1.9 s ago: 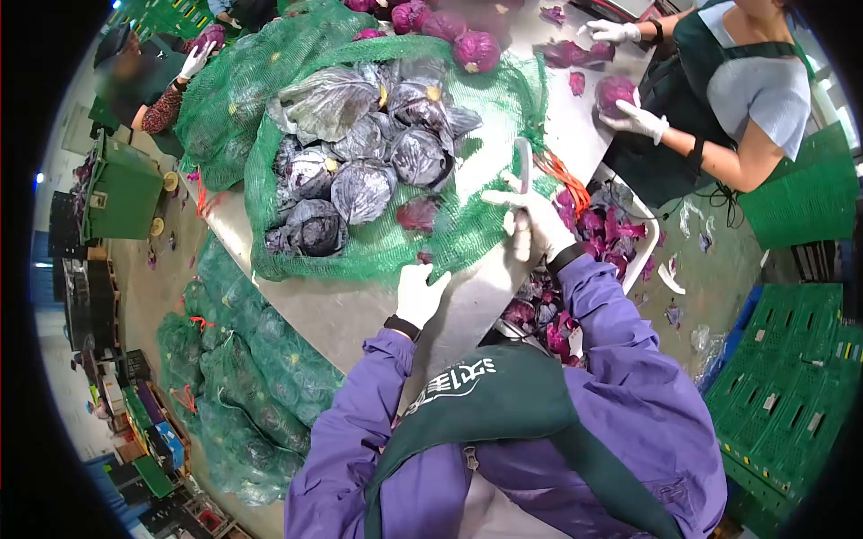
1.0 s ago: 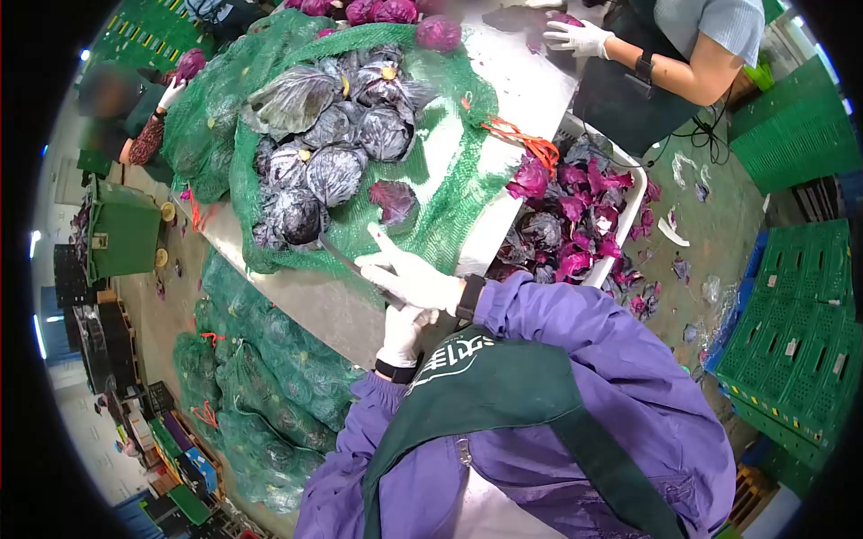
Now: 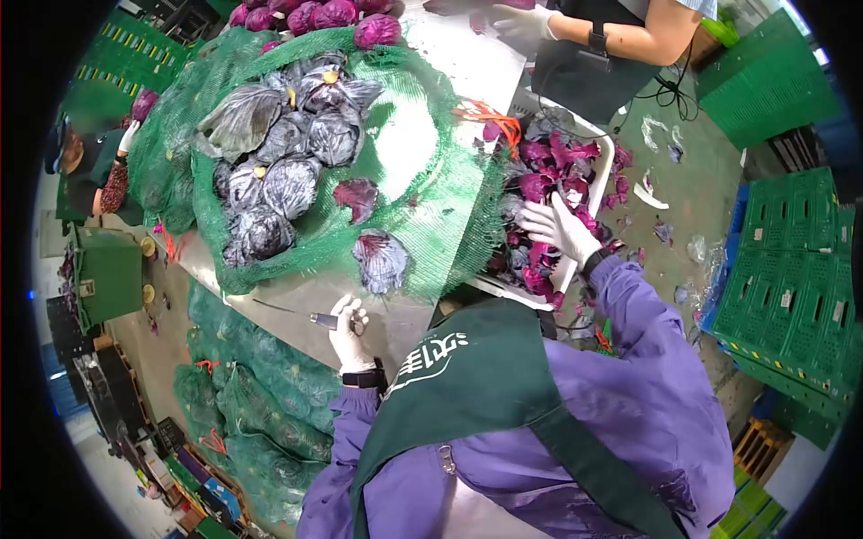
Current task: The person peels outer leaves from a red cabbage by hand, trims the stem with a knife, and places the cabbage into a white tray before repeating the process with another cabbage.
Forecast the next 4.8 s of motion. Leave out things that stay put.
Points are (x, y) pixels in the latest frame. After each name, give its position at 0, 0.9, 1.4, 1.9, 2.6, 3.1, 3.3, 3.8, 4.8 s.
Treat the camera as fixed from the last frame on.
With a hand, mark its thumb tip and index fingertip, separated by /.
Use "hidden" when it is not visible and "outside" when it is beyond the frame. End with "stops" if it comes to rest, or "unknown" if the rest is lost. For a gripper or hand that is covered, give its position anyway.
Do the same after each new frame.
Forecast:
knife: (302, 314) (376, 240) (439, 217) (494, 199) (441, 234) (354, 195) (365, 188) (406, 255) (428, 268)
red cabbage: (290, 186) (290, 186) (297, 181) (298, 186) (314, 248) (377, 312) (384, 311) (391, 273) (404, 290)
small dark red cabbage leaf: (356, 198) (356, 198) (356, 198) (356, 198) (356, 198) (345, 197) (349, 193) (388, 237) hidden
grey-purple cabbage leaf: (380, 260) (420, 245) hidden hidden hidden hidden hidden hidden hidden
large grey-purple cabbage leaf: hidden hidden hidden hidden hidden (322, 278) (328, 278) (379, 223) (379, 223)
left hand: (348, 308)/(347, 297) (384, 280)/(376, 269) (288, 150)/(285, 147) (301, 206)/(265, 169) (292, 266)/(285, 250) (377, 330)/(332, 314) (386, 331)/(341, 306) (410, 289)/(361, 264) (416, 309)/(363, 284)
right hand: (553, 196)/(531, 209) (387, 254)/(384, 229) (439, 213)/(437, 202) (480, 217)/(477, 205) (447, 261)/(440, 245) (374, 208)/(364, 195) (371, 197)/(367, 186) (402, 271)/(404, 222) (449, 285)/(451, 281)

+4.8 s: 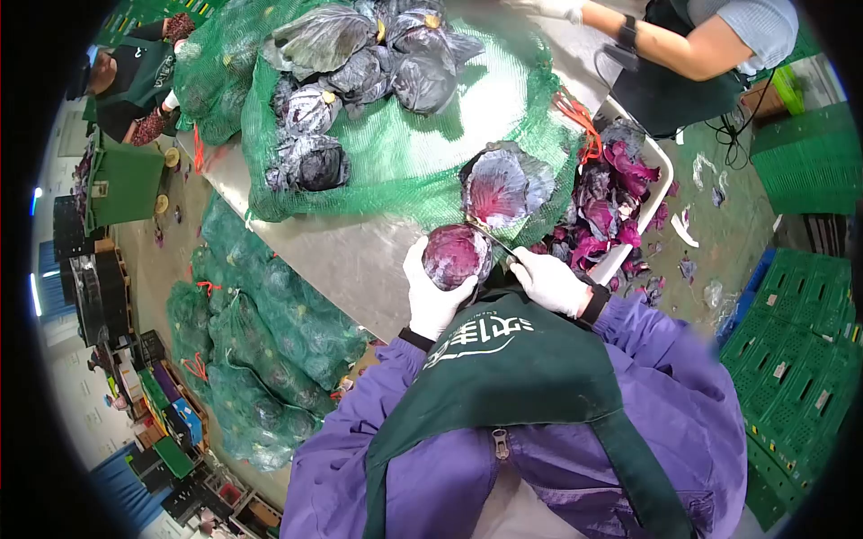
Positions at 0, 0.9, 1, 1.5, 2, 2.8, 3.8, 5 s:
knife: (496, 241) (498, 214) (506, 211) (490, 202) (488, 193) (522, 202) hidden (530, 194)
red cabbage: (456, 257) (453, 244) (463, 240) (466, 233) (430, 268) (433, 263) (442, 251) (435, 280)
left hand: (473, 280)/(422, 241) (460, 270)/(420, 219) (471, 271)/(429, 216) (478, 234)/(454, 204) (419, 289)/(400, 267) (429, 265)/(407, 247) (449, 241)/(414, 230) (431, 280)/(409, 255)
right hand: (515, 265)/(515, 260) (515, 244)/(514, 229) (517, 242)/(517, 223) (499, 219)/(508, 215) (500, 216)/(507, 210) (526, 220)/(521, 204) (463, 242)/(461, 231) (510, 209)/(513, 198)

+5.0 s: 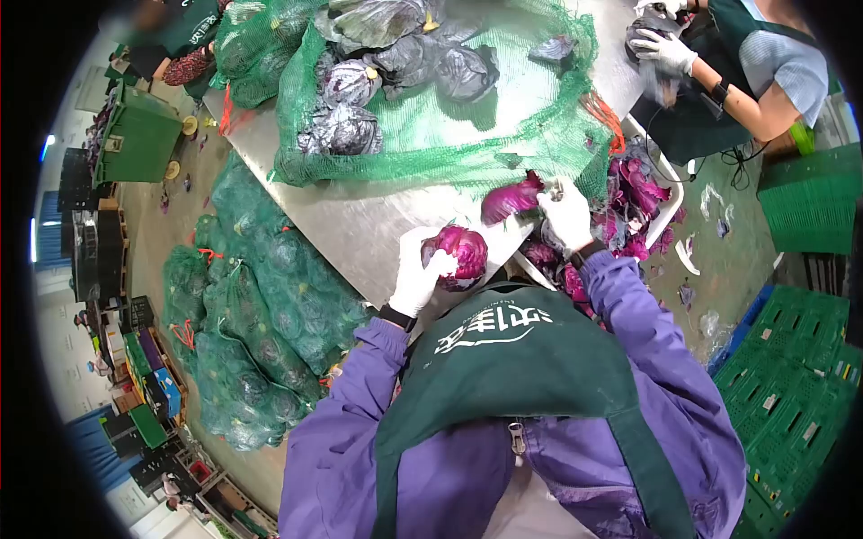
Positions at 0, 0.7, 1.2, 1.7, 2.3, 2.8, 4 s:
knife: (554, 186) (486, 255) (515, 213) (513, 202) (511, 191) hidden (525, 188)
red cabbage: (456, 256) (452, 244) (477, 242) (480, 227) (484, 232) (468, 237) (439, 271)
left hand: (452, 255)/(432, 229) (437, 224)/(439, 213) (483, 271)/(466, 215) (500, 242)/(458, 201) (502, 258)/(459, 207) (477, 267)/(445, 209) (453, 287)/(424, 243)
right hand: (534, 198)/(538, 189) (489, 265)/(490, 251) (507, 232)/(500, 212) (494, 227)/(501, 205) (506, 211)/(513, 214) (489, 225)/(490, 185) (529, 193)/(520, 208)

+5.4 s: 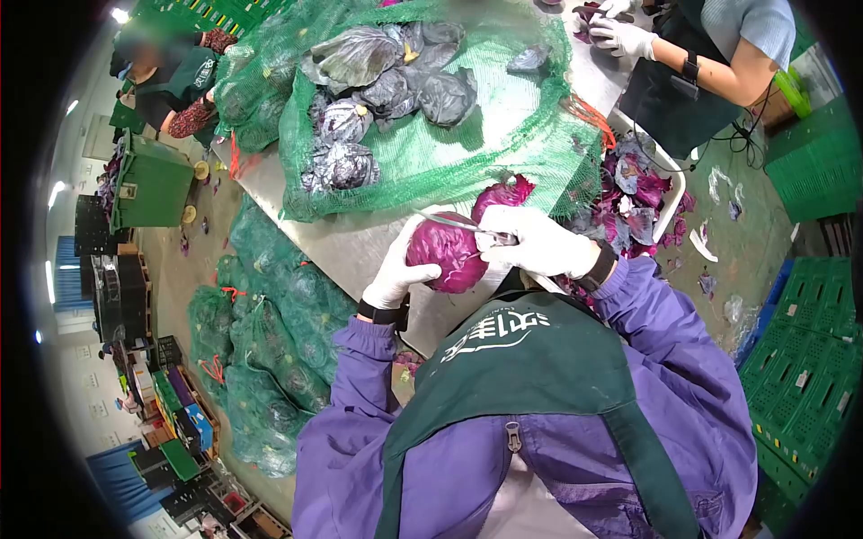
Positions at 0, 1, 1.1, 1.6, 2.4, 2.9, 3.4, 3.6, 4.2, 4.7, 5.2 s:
knife: (467, 226) (477, 216) (449, 208) (549, 206) (509, 44) (435, 112) (515, 180) (504, 196) (503, 240) (514, 231) (548, 227)
red cabbage: (448, 252) (437, 229) (439, 230) (422, 227) outside outside hidden hidden hidden hidden hidden
red cabbage: (446, 97) (446, 97) (446, 97) (446, 97) (446, 97) (425, 161) (485, 229) (485, 250) (480, 257) (488, 250) (478, 221)
left hand: (443, 272)/(438, 211) (421, 233)/(422, 203) (431, 233)/(422, 202) (386, 219)/(422, 210) (402, 167)/(402, 160) (414, 142)/(410, 159) (461, 255)/(435, 227) (475, 266)/(457, 233) (498, 270)/(451, 233) (506, 264)/(463, 227) (436, 207)/(413, 203)
right hand: (490, 258)/(487, 244) (468, 241)/(470, 220) (465, 251)/(462, 219) (541, 220)/(538, 190) (500, 8)/(490, 19) (449, 136)/(432, 130) (509, 197)/(509, 189) (489, 220)/(501, 219) (520, 268)/(517, 254) (518, 247)/(520, 244) (515, 231)/(508, 199)

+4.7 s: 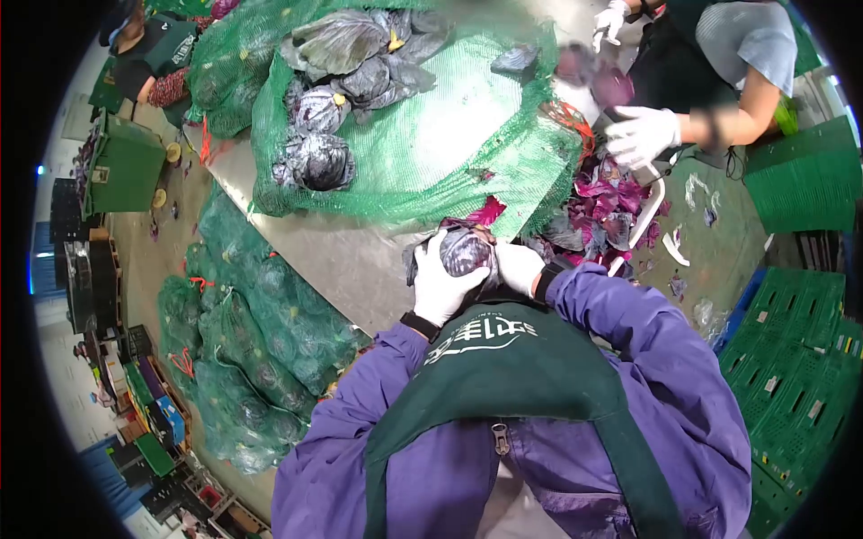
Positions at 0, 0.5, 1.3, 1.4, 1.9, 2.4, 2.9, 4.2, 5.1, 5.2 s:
knife: (491, 236) (526, 233) (578, 230) (570, 228) (526, 214) (478, 201) (575, 181) (475, 232) (434, 247) (466, 245)
red cabbage: (464, 255) (454, 225) (445, 232) (436, 236) (444, 241) (444, 246) (442, 261) (465, 254) (431, 254) (427, 249)
left hand: (483, 273)/(439, 232) (412, 212)/(387, 204) (449, 247)/(429, 221) (443, 230)/(411, 220) (447, 243)/(416, 218) (448, 250)/(430, 223) (460, 280)/(424, 239) (484, 282)/(463, 232) (424, 245)/(408, 225) (423, 241)/(411, 222)
right hand: (495, 253)/(497, 249) (494, 239)/(488, 205) (584, 212)/(591, 204) (571, 211)/(574, 201) (461, 248)/(460, 217) (473, 210)/(476, 207) (546, 200)/(561, 185) (480, 260)/(489, 252) (455, 272)/(445, 248) (456, 264)/(449, 241)

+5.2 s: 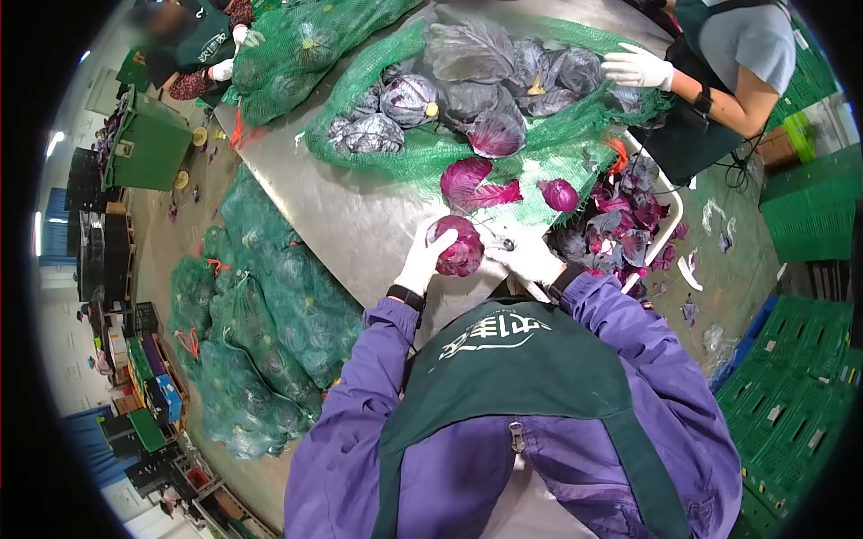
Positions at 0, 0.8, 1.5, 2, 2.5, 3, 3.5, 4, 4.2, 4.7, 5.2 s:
knife: (496, 241) (594, 217) hidden hidden hidden (525, 210) (474, 218) (511, 215) (469, 235) (575, 205) (475, 227)
red cabbage: (456, 245) (441, 251) (461, 245) (464, 238) (456, 251) (464, 268) (458, 258) (463, 256) (456, 250) (436, 241) (442, 222)
left hand: (455, 234)/(443, 217) (413, 235)/(446, 236) (484, 277)/(435, 229) (485, 261)/(443, 217) (478, 268)/(427, 234) (476, 300)/(450, 243) (467, 290)/(451, 227) (464, 284)/(448, 227) (459, 270)/(445, 220) (401, 234)/(442, 225) (414, 224)/(445, 210)
right hand: (486, 259)/(480, 236) (582, 224)/(588, 207) (474, 240)/(472, 219) (474, 236)/(477, 212) (483, 238)/(484, 226) (516, 221)/(520, 217) (487, 250)/(489, 239) (506, 226)/(497, 209) (490, 267)/(482, 245) (566, 216)/(566, 198) (469, 268)/(471, 248)

